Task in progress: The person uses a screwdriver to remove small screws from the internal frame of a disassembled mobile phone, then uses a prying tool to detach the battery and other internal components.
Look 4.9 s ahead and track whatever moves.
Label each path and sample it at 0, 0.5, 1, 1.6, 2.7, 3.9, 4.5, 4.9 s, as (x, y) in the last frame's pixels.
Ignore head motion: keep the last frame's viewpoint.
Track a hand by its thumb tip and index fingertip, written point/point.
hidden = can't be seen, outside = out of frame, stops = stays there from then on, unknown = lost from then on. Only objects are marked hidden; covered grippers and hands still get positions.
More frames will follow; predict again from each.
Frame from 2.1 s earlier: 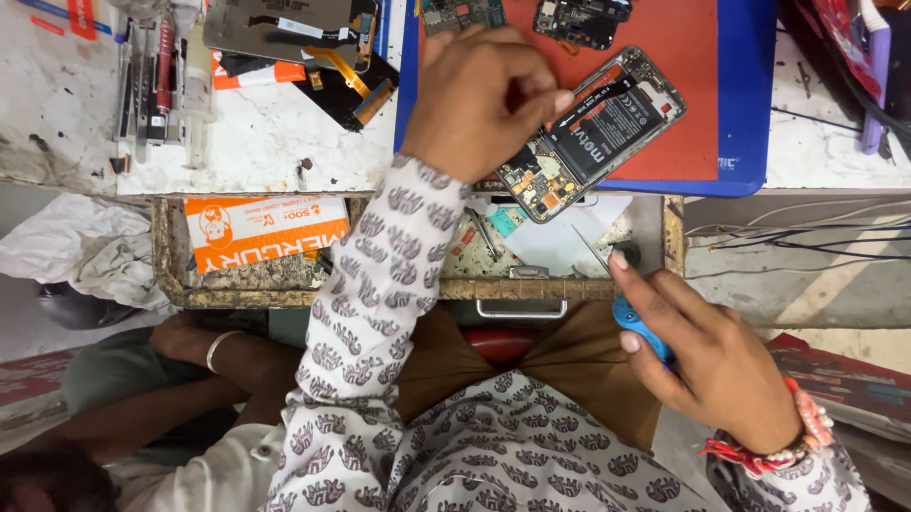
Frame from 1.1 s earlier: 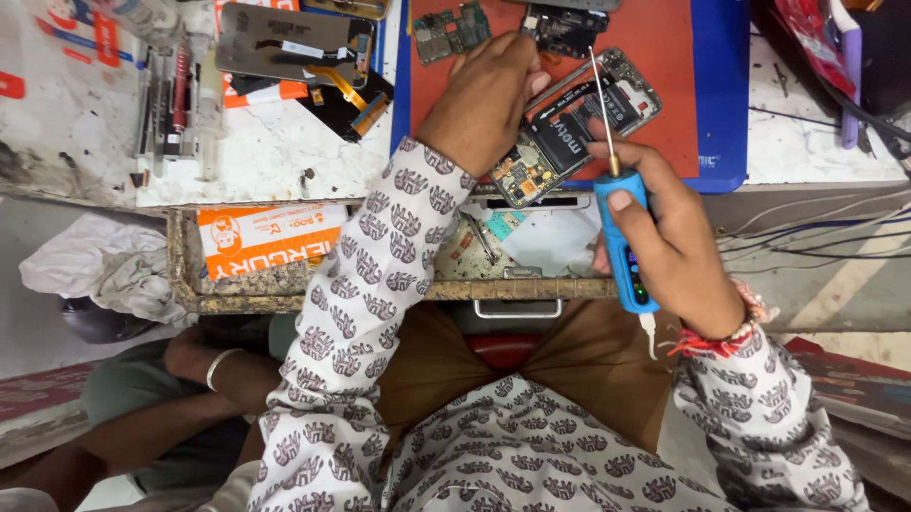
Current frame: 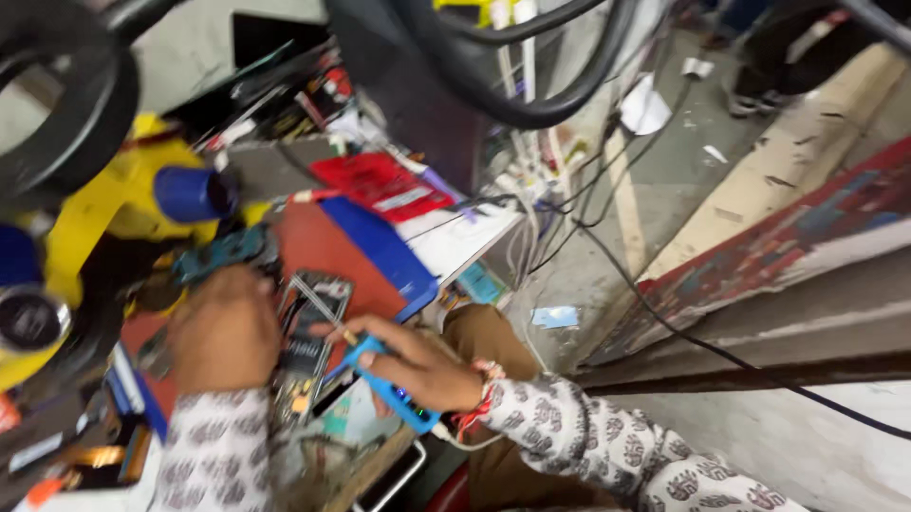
left hand: (262, 285)/(246, 288) (320, 430)/(190, 406) (333, 405)/(200, 394) (307, 401)/(184, 394) (308, 401)/(225, 413) (294, 401)/(205, 415) (284, 401)/(201, 400) (304, 395)/(211, 363)
right hand: (362, 354)/(340, 338) (395, 339)/(373, 316) (420, 325)/(397, 287) (348, 370)/(322, 350) (395, 308)/(383, 279) (386, 323)/(381, 293) (391, 317)/(387, 285) (378, 318)/(372, 263)

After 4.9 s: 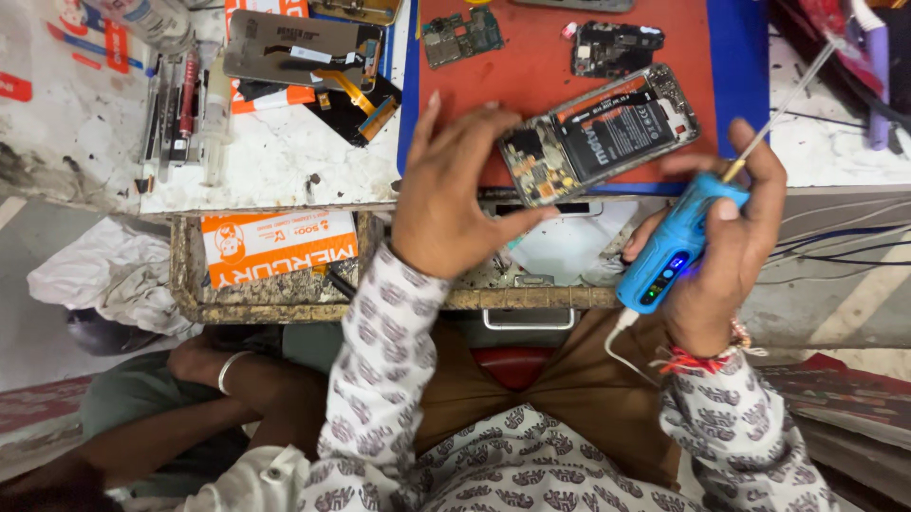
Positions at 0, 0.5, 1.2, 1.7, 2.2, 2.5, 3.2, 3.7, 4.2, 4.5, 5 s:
left hand: (548, 215)/(513, 123) (556, 209)/(547, 124) (535, 206)/(535, 126) stops
right hand: (714, 199)/(736, 137) (671, 200)/(626, 109) (666, 183)/(611, 130) (675, 176)/(613, 128) (679, 172)/(621, 125) (676, 176)/(621, 124) (716, 162)/(634, 119) (703, 166)/(637, 120) (696, 154)/(617, 112) (697, 159)/(622, 114) (695, 162)/(623, 115)

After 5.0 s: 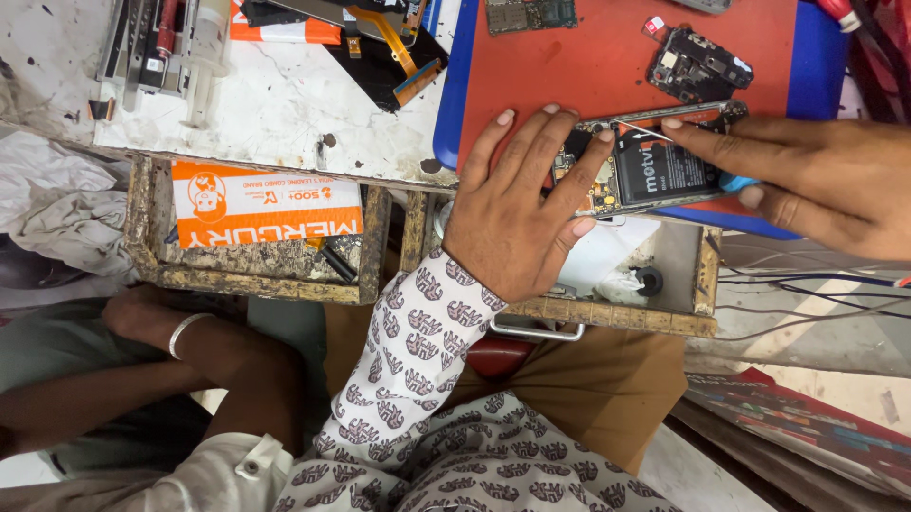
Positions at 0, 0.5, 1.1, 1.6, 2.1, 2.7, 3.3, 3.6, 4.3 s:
right hand: (744, 194)/(678, 129) (741, 195)/(671, 127) (746, 190)/(680, 127) (740, 197)/(672, 129) (742, 197)/(672, 131) (758, 195)/(672, 126) (747, 196)/(677, 127) (740, 198)/(674, 129) (727, 196)/(660, 122)

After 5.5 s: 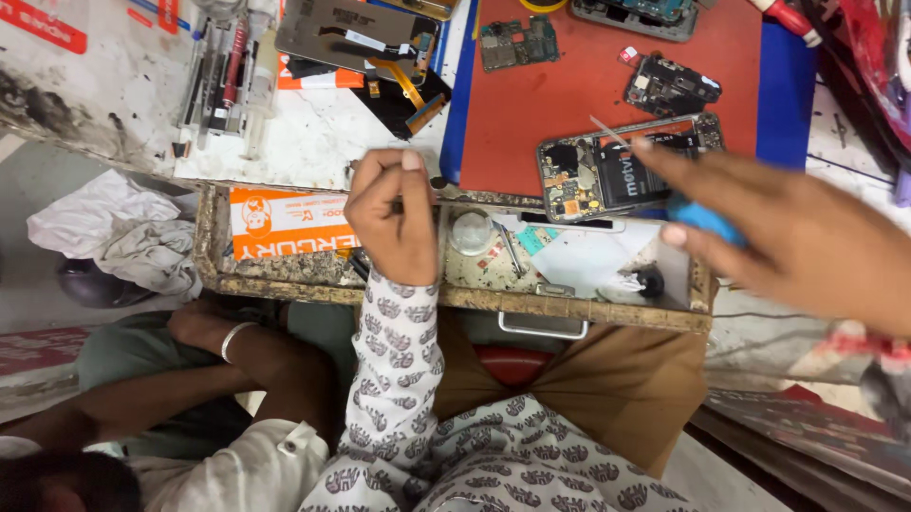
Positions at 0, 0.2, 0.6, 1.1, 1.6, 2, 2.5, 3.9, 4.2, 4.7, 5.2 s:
left hand: (402, 159)/(425, 188) (440, 158)/(438, 128) (575, 240)/(508, 124) (572, 232)/(508, 122) (570, 230)/(509, 122) (569, 230)/(511, 124) (569, 229)/(510, 124) (572, 232)/(498, 120) stops
right hand: (669, 240)/(640, 155) (663, 209)/(620, 144) (669, 209)/(609, 158) (668, 205)/(618, 160) (664, 209)/(615, 157) (660, 203)/(614, 149) (651, 201)/(608, 145) (649, 196)/(607, 141) (651, 196)/(608, 141) (653, 195)/(613, 139) (645, 196)/(607, 138)

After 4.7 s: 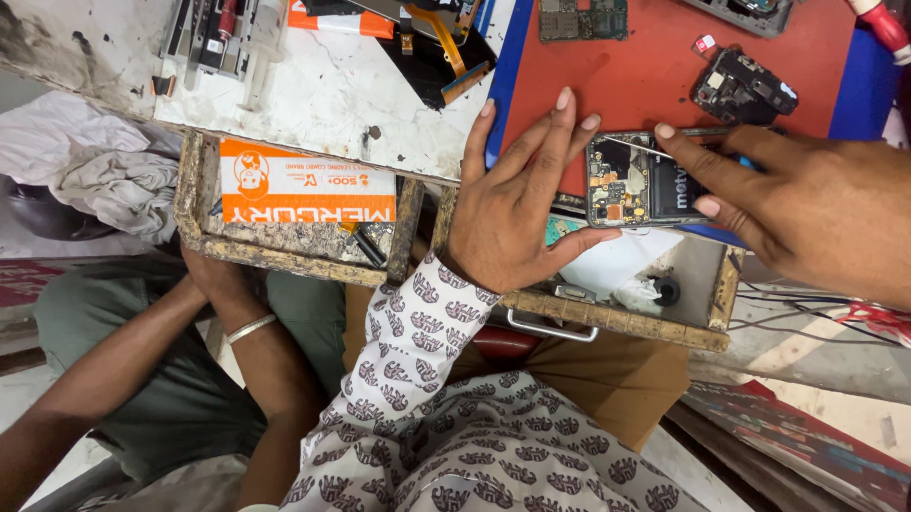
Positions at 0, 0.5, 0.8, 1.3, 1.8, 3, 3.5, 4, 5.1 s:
left hand: (618, 239)/(565, 104) (617, 238)/(566, 105) (616, 237)/(566, 103) (616, 236)/(565, 102) (619, 236)/(567, 100) (617, 237)/(561, 96) (613, 223)/(561, 90) (617, 122)/(614, 118) (623, 125)/(602, 108)
right hand: (707, 205)/(673, 136) (700, 205)/(668, 134) (698, 203)/(665, 131) (695, 204)/(663, 132) (697, 207)/(662, 135) (695, 210)/(660, 137) (706, 195)/(671, 114) (715, 193)/(683, 105) (720, 198)/(691, 109)

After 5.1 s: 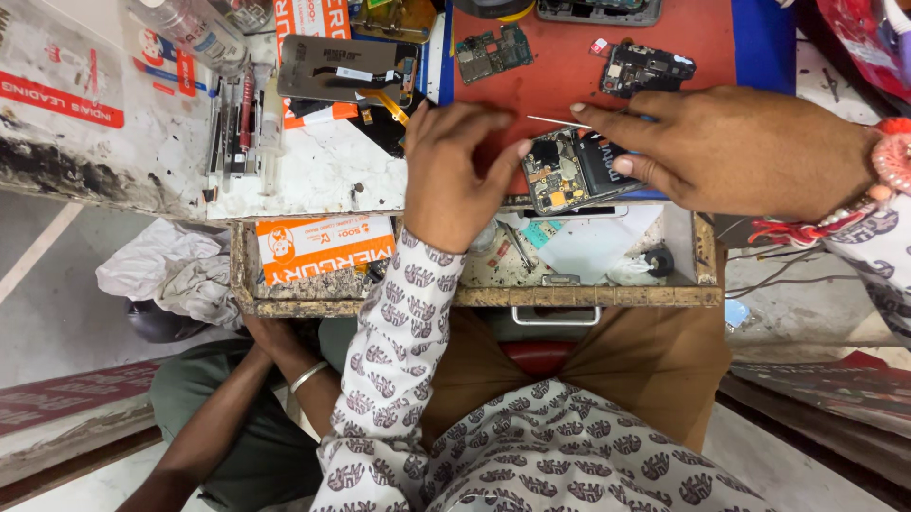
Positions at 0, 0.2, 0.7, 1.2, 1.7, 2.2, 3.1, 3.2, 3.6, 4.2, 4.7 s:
left hand: (521, 141)/(503, 132) (526, 141)/(523, 139) (510, 168)/(511, 127) (510, 128)/(505, 124) (522, 140)/(521, 130) (530, 140)/(521, 125) (536, 119)/(529, 97) (534, 113)/(525, 100) (502, 116)/(504, 107) (553, 229)/(487, 131) (549, 216)/(481, 130)
right hand: (633, 178)/(581, 113) (627, 175)/(583, 114) (622, 173)/(584, 110) (624, 173)/(587, 109) (626, 174)/(588, 109) (625, 172)/(588, 101) (620, 176)/(582, 106) (622, 177)/(586, 110) (625, 178)/(586, 117) (609, 209)/(563, 143) (554, 295)/(541, 224)

